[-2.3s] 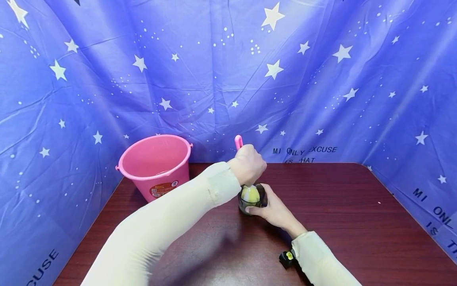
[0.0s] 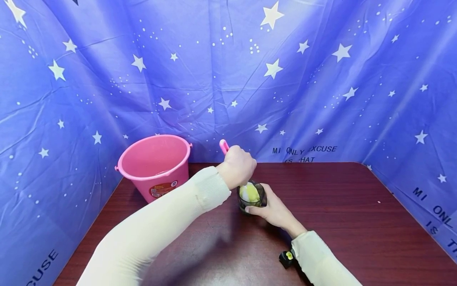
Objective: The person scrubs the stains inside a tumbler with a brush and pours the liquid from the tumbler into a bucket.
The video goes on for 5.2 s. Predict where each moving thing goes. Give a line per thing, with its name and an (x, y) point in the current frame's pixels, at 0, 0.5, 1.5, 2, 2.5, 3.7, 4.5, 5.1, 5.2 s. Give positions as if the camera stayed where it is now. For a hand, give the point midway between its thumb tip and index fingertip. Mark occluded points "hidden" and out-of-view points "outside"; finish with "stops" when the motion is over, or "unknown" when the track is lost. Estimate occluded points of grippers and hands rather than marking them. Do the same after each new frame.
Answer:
pink-handled sponge brush: (239, 172) (234, 172) (228, 176) (225, 178) (221, 181) (217, 187) stops
left hand: (250, 173) (246, 175) (240, 179) (237, 181) (233, 183) (227, 191) (227, 192) stops

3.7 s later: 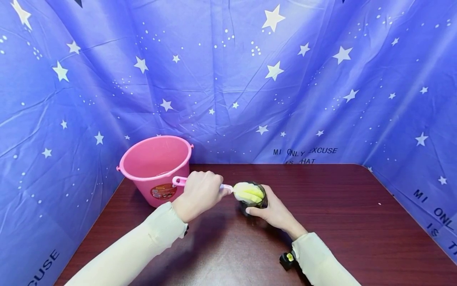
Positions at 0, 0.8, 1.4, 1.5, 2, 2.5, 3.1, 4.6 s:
pink-handled sponge brush: (218, 188) (217, 188) (215, 187) (215, 186) (213, 187) (212, 190) (212, 193) (210, 199)
left hand: (228, 192) (228, 192) (225, 191) (225, 191) (222, 192) (220, 194) (218, 197) (216, 201)

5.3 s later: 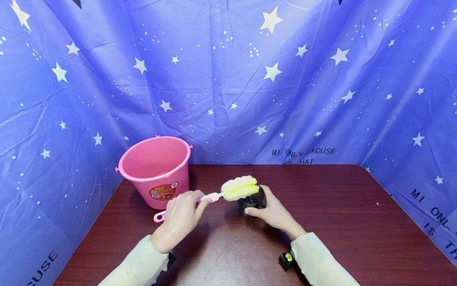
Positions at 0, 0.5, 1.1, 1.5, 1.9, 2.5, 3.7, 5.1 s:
pink-handled sponge brush: (207, 199) (204, 200) (200, 202) (196, 201) (193, 203) (188, 203) (188, 207) (190, 214)
left hand: (212, 202) (210, 203) (206, 204) (202, 204) (198, 204) (194, 204) (194, 212) (196, 218)

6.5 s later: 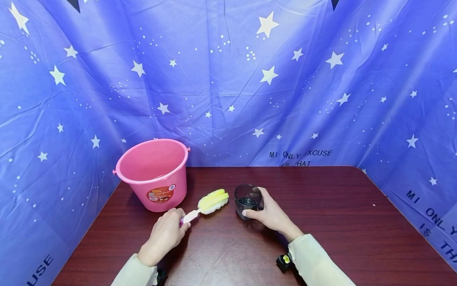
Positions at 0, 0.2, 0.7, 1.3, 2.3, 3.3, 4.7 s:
left hand: (192, 226) (193, 227) (192, 231) (193, 232) (192, 229) (180, 205) (148, 186)

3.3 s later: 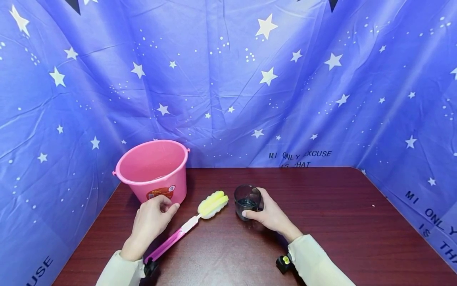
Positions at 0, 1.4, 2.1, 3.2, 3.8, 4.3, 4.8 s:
left hand: (180, 206) (148, 187) (132, 184) (137, 181) stops

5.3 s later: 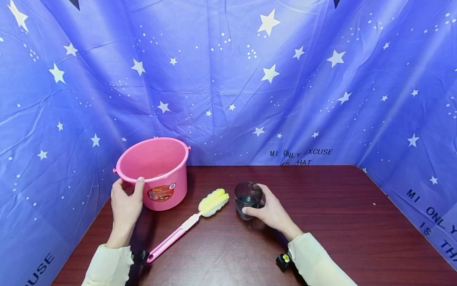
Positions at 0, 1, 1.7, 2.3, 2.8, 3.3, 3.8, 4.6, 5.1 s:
dark translucent tumbler: (248, 199) (249, 198) (249, 196) (244, 189) (237, 185) (232, 181) (227, 176) (219, 171) (212, 169)
right hand: (254, 198) (255, 196) (255, 194) (250, 187) (243, 183) (237, 179) (233, 175) (226, 169) (218, 167)

